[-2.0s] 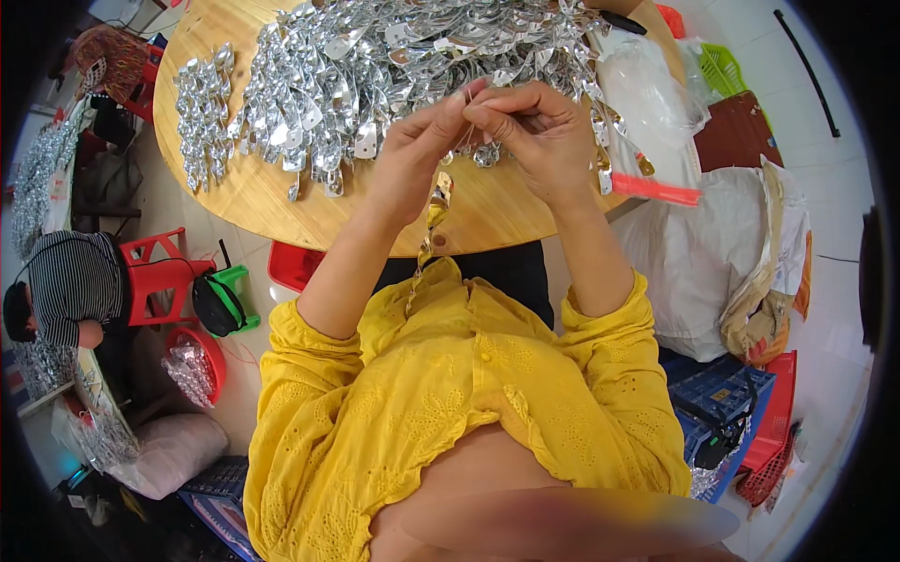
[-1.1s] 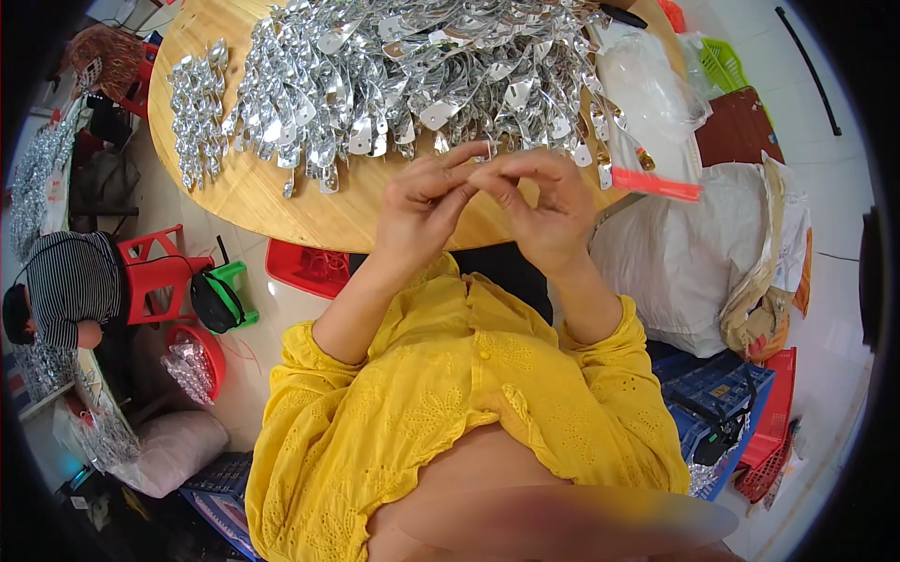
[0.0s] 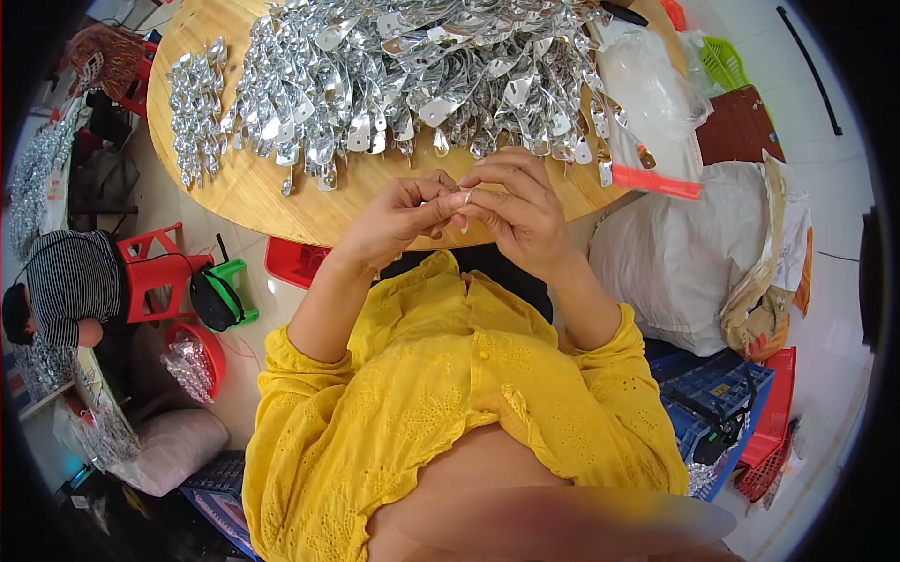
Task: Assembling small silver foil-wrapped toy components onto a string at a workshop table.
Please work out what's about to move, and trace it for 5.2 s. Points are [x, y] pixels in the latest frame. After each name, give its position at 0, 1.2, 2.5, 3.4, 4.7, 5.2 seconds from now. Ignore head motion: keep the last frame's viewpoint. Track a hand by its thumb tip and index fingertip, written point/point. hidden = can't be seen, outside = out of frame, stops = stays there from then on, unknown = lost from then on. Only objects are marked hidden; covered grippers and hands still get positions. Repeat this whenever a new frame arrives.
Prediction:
silver twisted spiral strip: hidden hidden [402, 246] [200, 126] hidden hidden
thin white string: [467, 200] [488, 185] [519, 158] hidden hidden hidden
left hand: [464, 197]/[466, 219] [446, 201]/[455, 208] [347, 328]/[363, 318] [197, 114]/[193, 106] unknown
right hand: [478, 209]/[469, 193] [542, 164]/[523, 167] [552, 118]/[546, 122] [541, 223]/[537, 212] unknown

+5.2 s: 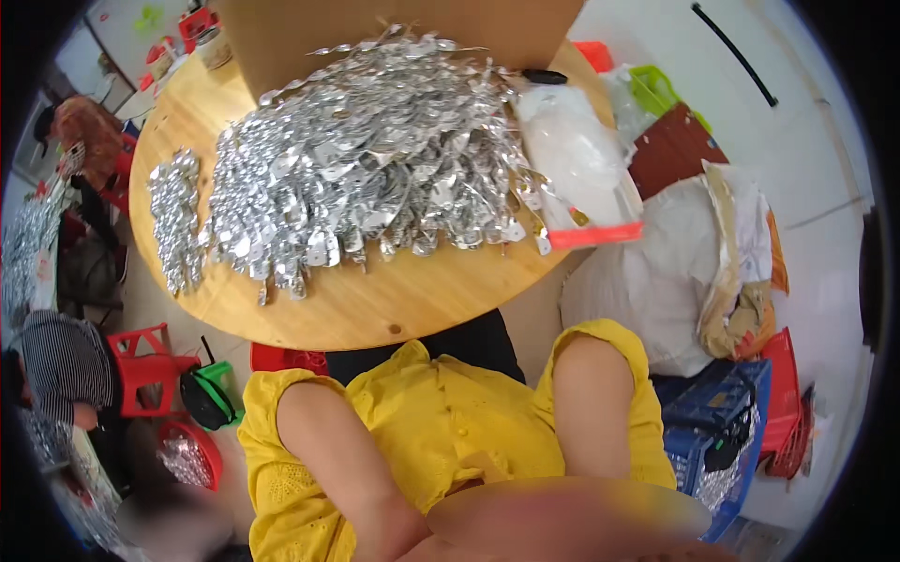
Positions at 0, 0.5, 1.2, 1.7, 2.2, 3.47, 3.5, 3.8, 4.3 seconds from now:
small bunch of thin white strings: hidden hidden [617, 116] [609, 127] [589, 154] [458, 268] stops
left hand: [637, 526]/[674, 537] [417, 343]/[447, 328] [368, 349]/[382, 336] [371, 350]/[384, 335] [369, 344]/[372, 321] [375, 347]/[380, 344] [373, 345]/[378, 342] [357, 307]/[356, 300] [216, 244]/[210, 236]
right hand: [640, 538]/outside [609, 176]/[608, 163] [618, 100]/[615, 107] [688, 36]/[686, 43] [629, 103]/[613, 105] [387, 337]/[375, 327] [383, 336]/[371, 326] [376, 298]/[374, 292] [480, 163]/[477, 152]

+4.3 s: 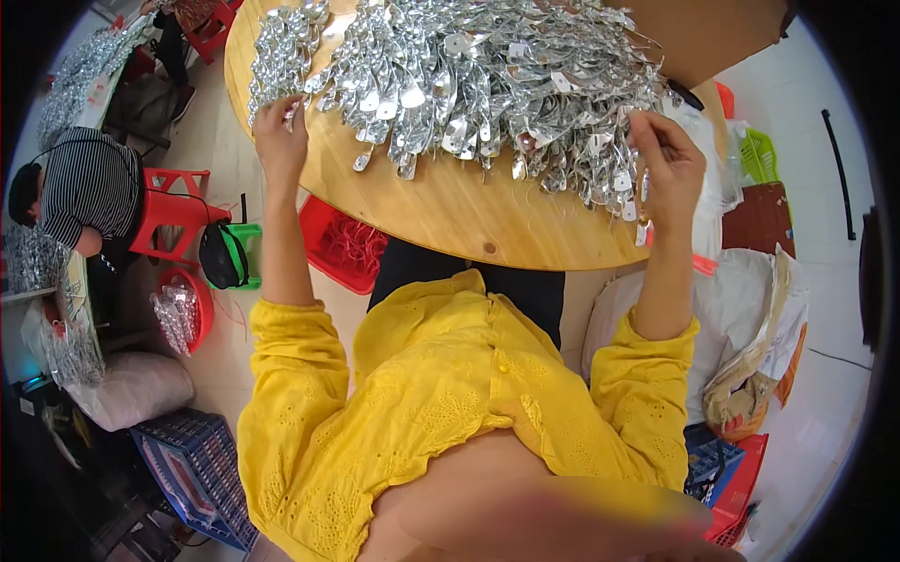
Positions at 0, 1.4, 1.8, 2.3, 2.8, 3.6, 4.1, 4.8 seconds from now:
silver twisted spiral strip: hidden outside outside outside [507, 290] [442, 291] [435, 311] [440, 308]
thin white string: hidden hidden hidden hidden hidden [485, 291] [479, 256] [466, 273]
left hand: [305, 104]/[301, 95] outside outside [368, 54]/[370, 30] [409, 320]/[414, 312] [452, 257]/[469, 272] [449, 251]/[469, 277] [460, 265]/[482, 243]
right hand: [634, 128]/[632, 117] [664, 179]/[664, 163] [656, 198]/[653, 182] [673, 208]/[666, 196] [657, 274]/[659, 270] [499, 266]/[502, 257] [494, 271]/[500, 266] [481, 279]/[529, 220]

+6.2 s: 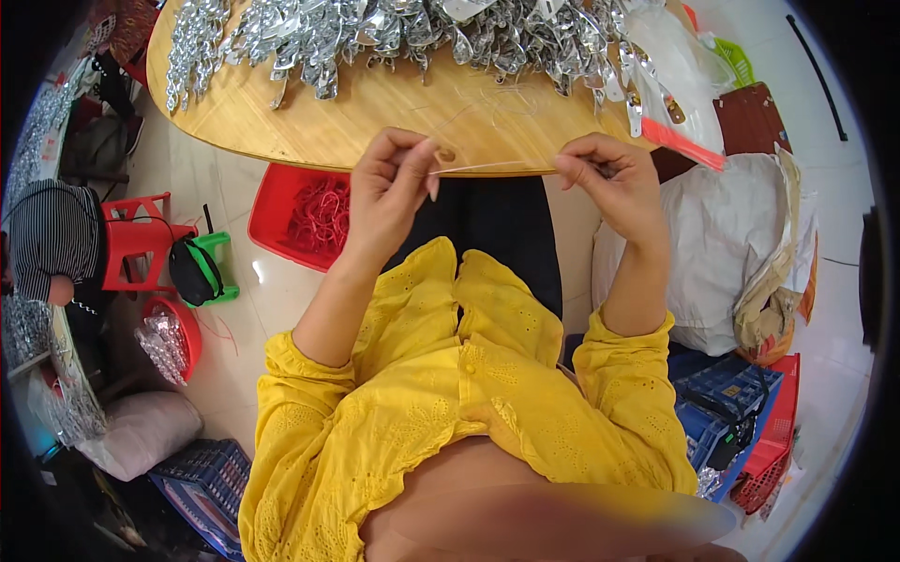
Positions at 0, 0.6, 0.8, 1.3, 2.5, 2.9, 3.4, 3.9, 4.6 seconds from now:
silver twisted spiral strip: hidden hidden [444, 211] hidden hidden hidden [343, 209] [425, 225] hidden
thin white string: [485, 166] [512, 170] [500, 174] [502, 180] [490, 163] [490, 165] [479, 189] [470, 200] [487, 176]
left hand: [433, 148]/[436, 152] [450, 145]/[455, 145] [484, 142]/[488, 142] [518, 159]/[512, 153] [486, 181]/[496, 172] [485, 177]/[496, 176] [478, 197]/[478, 206] [469, 185]/[475, 208] [460, 188]/[471, 176]
right hand: [560, 166]/[560, 163] [597, 158]/[596, 147] [545, 171]/[552, 154] [534, 156]/[536, 141] [541, 167]/[530, 154] [528, 179]/[491, 164] [494, 200]/[480, 175] [496, 198]/[495, 194] [531, 171]/[517, 166]

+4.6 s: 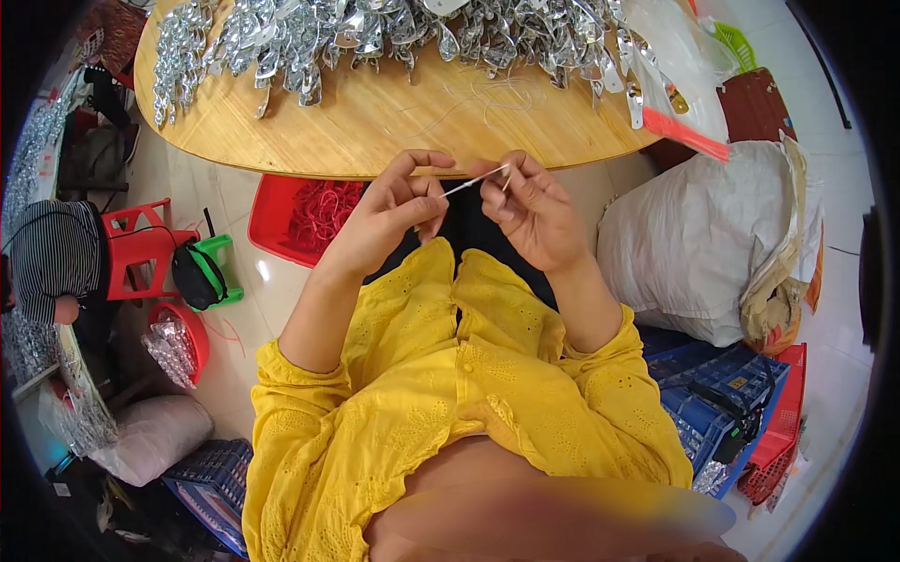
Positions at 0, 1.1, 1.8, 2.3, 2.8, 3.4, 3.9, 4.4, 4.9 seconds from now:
silver twisted spiral strip: hidden [411, 263] [165, 69] hidden hidden hidden hidden hidden hidden
silver twisted spiral strip: hidden hidden hidden hidden hidden hidden hidden [136, 184] [402, 254]
thin white string: [475, 180] [558, 173] hidden hidden hidden hidden hidden hidden hidden
left hand: [447, 194]/[459, 180] [344, 330]/[365, 301] [154, 60]/[152, 60] [165, 50]/[148, 42] [220, 39]/[219, 17] outside unknown
right hand: [522, 173]/[507, 168] [616, 122]/[619, 135] [565, 195]/[561, 186] unknown

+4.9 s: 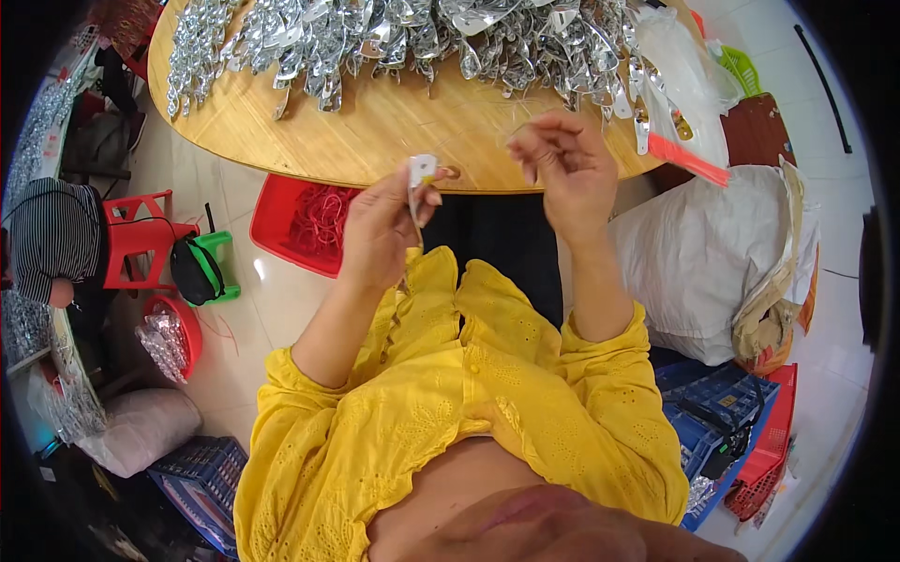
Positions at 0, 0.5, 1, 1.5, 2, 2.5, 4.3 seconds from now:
silver twisted spiral strip: [411, 261] [415, 269] [414, 266] [414, 267] [416, 271] [417, 271] [444, 253]
thin white string: [506, 138] [500, 156] [494, 155] [479, 189] [482, 190] [476, 188] [488, 130]
left hand: [400, 170]/[434, 168] [424, 170]/[455, 174] [421, 168]/[452, 168] [427, 169]/[454, 173] [434, 177]/[458, 177] [446, 198]/[464, 193] [499, 79]/[506, 85]
right hand: [534, 140]/[537, 122] [472, 196]/[471, 181] [494, 181]/[495, 163] [479, 198]/[500, 180] [470, 197]/[490, 183] [478, 191]/[495, 170] [529, 127]/[536, 117]

